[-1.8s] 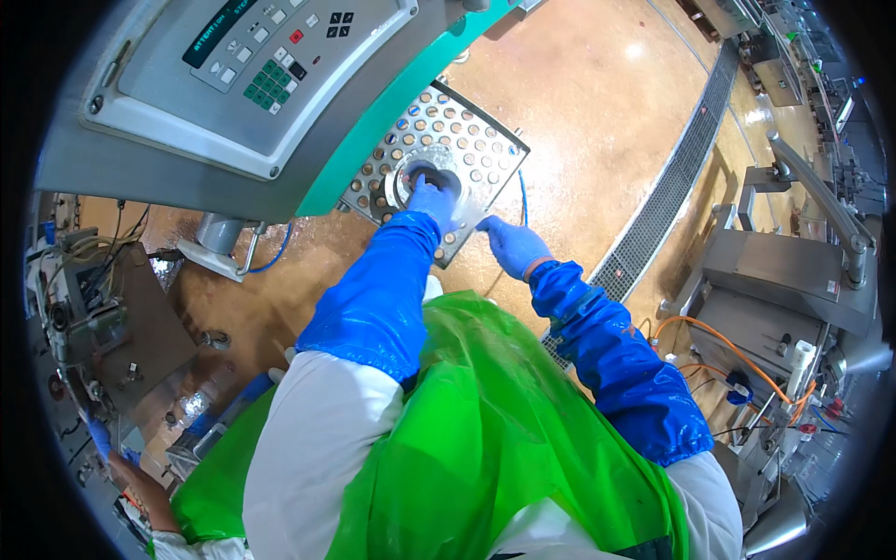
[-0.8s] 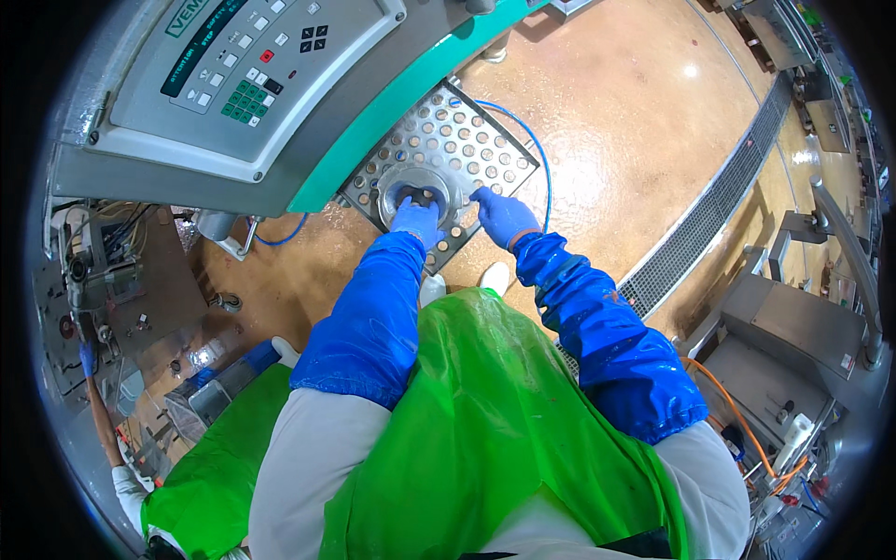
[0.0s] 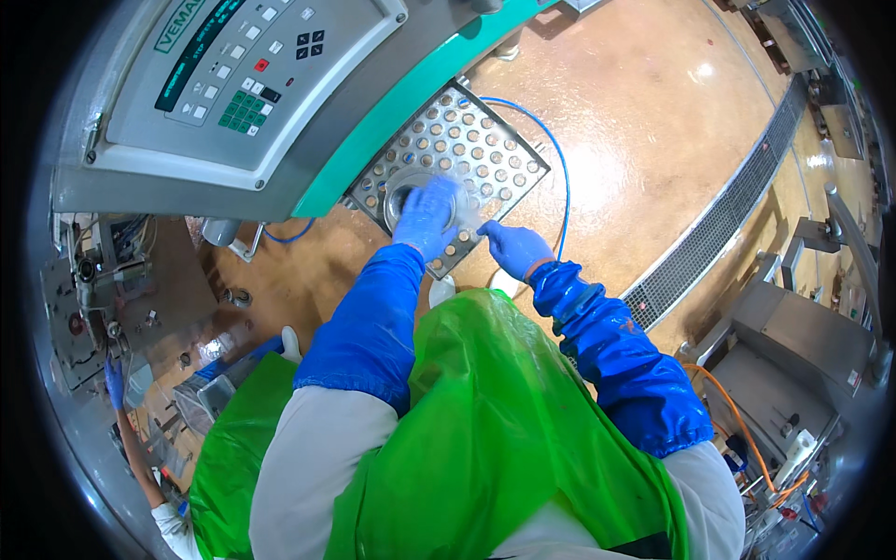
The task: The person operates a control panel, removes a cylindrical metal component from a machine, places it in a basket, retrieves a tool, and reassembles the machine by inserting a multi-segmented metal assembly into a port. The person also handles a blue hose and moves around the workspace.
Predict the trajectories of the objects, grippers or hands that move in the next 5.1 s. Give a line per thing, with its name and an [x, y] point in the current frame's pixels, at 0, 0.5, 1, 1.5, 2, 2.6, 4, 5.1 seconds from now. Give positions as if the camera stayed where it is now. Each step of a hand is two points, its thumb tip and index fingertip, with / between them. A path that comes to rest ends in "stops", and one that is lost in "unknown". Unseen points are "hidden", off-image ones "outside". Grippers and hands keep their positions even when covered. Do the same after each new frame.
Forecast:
flanged cylindrical steel component: [420, 200] [425, 199] [422, 206] [415, 210] [418, 207] [416, 213] [413, 211] [423, 228]
blue water hose: [559, 150] [539, 145] [564, 173] [586, 184] [591, 182] [589, 187] [586, 181] [595, 211]
left hand: [456, 230]/[451, 191] [442, 249]/[436, 219] [458, 243]/[439, 214] [452, 222]/[430, 218] [445, 233]/[423, 200] [445, 248]/[429, 216] [421, 243]/[421, 218] [402, 213]/[410, 209]
right hand: [491, 237]/[485, 228] [466, 228]/[461, 222] [487, 260]/[484, 249] [481, 250]/[475, 238] [485, 255]/[478, 244] [479, 258]/[474, 247] [424, 258]/[417, 247] [481, 274]/[473, 264]

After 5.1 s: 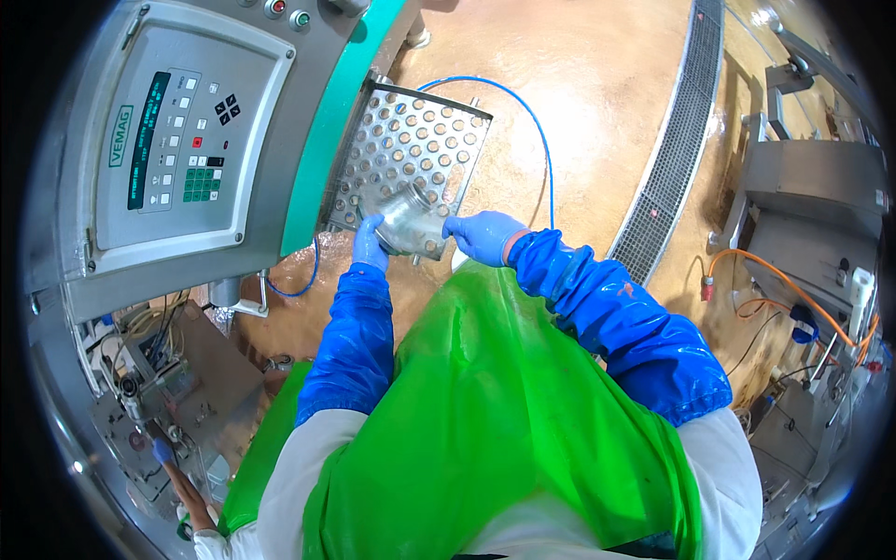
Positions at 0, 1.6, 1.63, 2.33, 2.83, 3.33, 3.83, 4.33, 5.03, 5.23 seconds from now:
flanged cylindrical steel component: [403, 221] [570, 264] [577, 265] [672, 327] [662, 389] [655, 383] [582, 293] [581, 334] [597, 526] [590, 504]
blue water hose: [539, 129] [630, 296] [628, 306] [618, 399] [631, 428] [638, 426] [603, 401] [537, 421] [515, 466] [504, 473]
left hand: [378, 216]/[386, 210] [573, 257]/[573, 248] [580, 258]/[580, 249] [681, 330]/[675, 325] [675, 387]/[665, 386] [665, 372]/[657, 376] [596, 288]/[588, 280] [592, 336]/[588, 325] [603, 528]/[603, 522] [595, 509]/[595, 500]
right hand: [461, 233]/[452, 228] [533, 390]/[528, 387] [530, 395]/[525, 392] [599, 450]/[598, 446] [661, 429]/[664, 423] [646, 434]/[648, 425] [553, 458]/[555, 454] [476, 485]/[479, 482] [448, 486]/[451, 484] [441, 484]/[442, 482]

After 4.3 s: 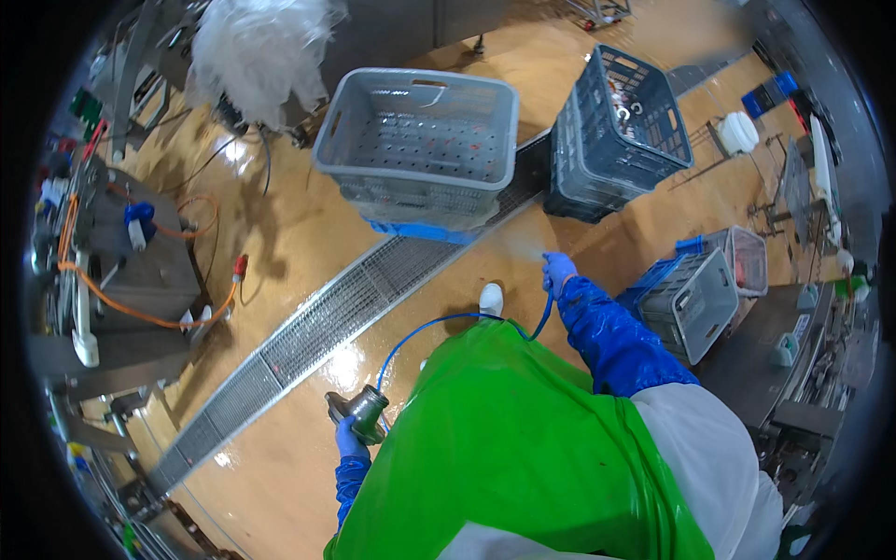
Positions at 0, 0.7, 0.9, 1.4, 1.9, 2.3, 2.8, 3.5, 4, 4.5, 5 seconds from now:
flanged cylindrical steel component: [360, 412] [402, 134] [415, 135] [409, 155] [403, 164] [401, 146] hidden hidden hidden hidden hidden
blue water hose: [434, 322] [492, 236] [511, 224] [538, 255] [551, 254] [545, 273] [510, 410] [437, 450] [537, 520] [557, 529] [576, 516]
left hand: [349, 418]/[352, 409] [392, 133]/[391, 137] [410, 126]/[408, 136] [428, 174]/[418, 159] [406, 183]/[406, 172] [412, 154]/[414, 144] [528, 156]/[533, 146] [634, 345]/[638, 345] [481, 548]/[482, 551] [510, 528]/[504, 527] [553, 511]/[542, 513]
right hand: [546, 255]/[540, 253] [582, 248]/[577, 246] [588, 258]/[585, 261] [585, 290]/[579, 291] [586, 275]/[584, 271] [552, 323]/[551, 321] [495, 459]/[491, 458] [421, 540]/[421, 539] [469, 531]/[475, 531] [432, 526]/[434, 518] [436, 506]/[430, 500]

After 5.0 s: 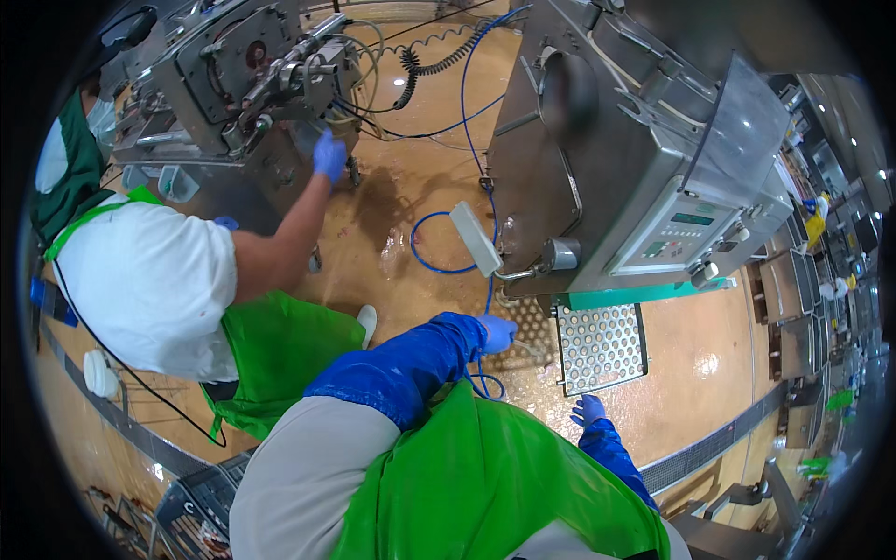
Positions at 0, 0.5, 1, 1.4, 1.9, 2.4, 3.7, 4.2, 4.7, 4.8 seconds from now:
blue water hose: [487, 301] [489, 285] [518, 304] [525, 394] [557, 363] [600, 333] [582, 313] [598, 322] [568, 337] [557, 347]
left hand: [503, 344]/[512, 340] [511, 350]/[515, 349] [554, 367]/[562, 362] [588, 370]/[594, 365] [671, 254]/[670, 247] [687, 244]/[684, 236] [644, 235]/[641, 230] [653, 248]/[651, 243] [608, 267]/[608, 262] [590, 273]/[589, 270]
right hand: [582, 392]/[581, 392] [581, 422]/[577, 423] [587, 392]/[576, 392] [587, 368]/[587, 365] [604, 387]/[595, 383] [573, 455]/[568, 454] [630, 242]/[636, 244] [643, 253]/[648, 251] [578, 274]/[591, 273] [580, 274]/[589, 280]

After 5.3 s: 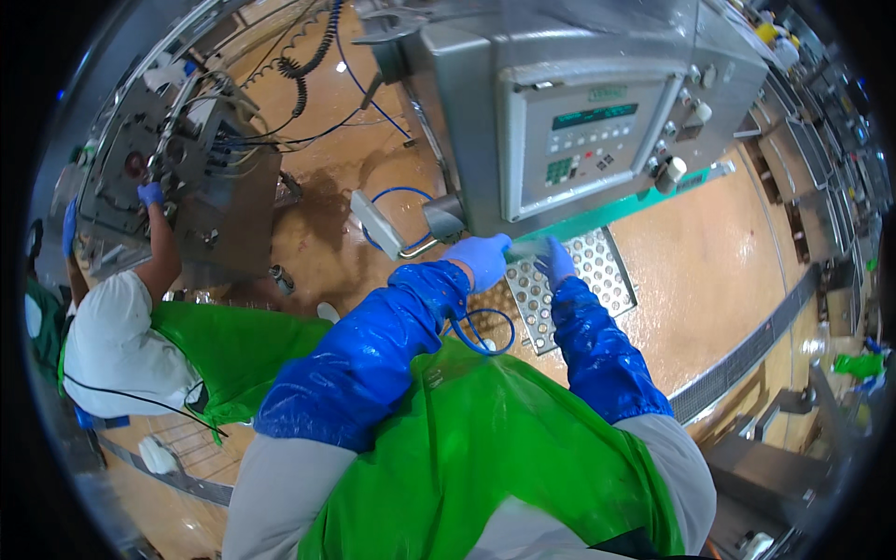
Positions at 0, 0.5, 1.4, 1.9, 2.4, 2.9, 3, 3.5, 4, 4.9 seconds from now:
blue water hose: [476, 346] [417, 303] [401, 229] [424, 223] [430, 225] [395, 212] [391, 228] [340, 284] [333, 281] [442, 290]
left hand: [497, 256]/[505, 246] [405, 205]/[415, 197] [344, 50]/[353, 47] [386, 22]/[389, 21] [403, 47]/[408, 47] [318, 64]/[321, 66] [299, 91]/[302, 91] [244, 167]/[242, 155] [312, 316]/[308, 294] [295, 412]/[295, 411]
right hand: [551, 240]/[540, 240] [560, 280]/[548, 283] [559, 391]/[555, 395] [520, 449]/[520, 452] [512, 464]/[511, 467] [528, 447]/[522, 448] [532, 446]/[527, 448] [571, 385]/[567, 389] [553, 336]/[552, 342] [534, 314]/[536, 320]

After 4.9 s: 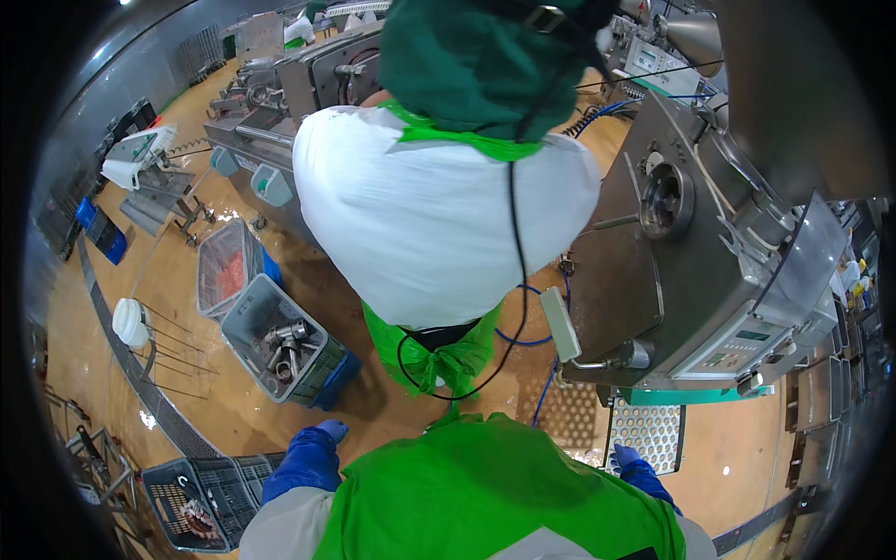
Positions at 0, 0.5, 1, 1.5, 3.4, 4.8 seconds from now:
left hand: [346, 427]/[342, 425] [383, 459]/[377, 456] outside outside outside unknown
right hand: [614, 448]/[610, 453] [608, 427]/[603, 424] [555, 385]/[554, 380] [427, 425]/[432, 418] [218, 505]/[191, 492] [167, 550]/[161, 544]

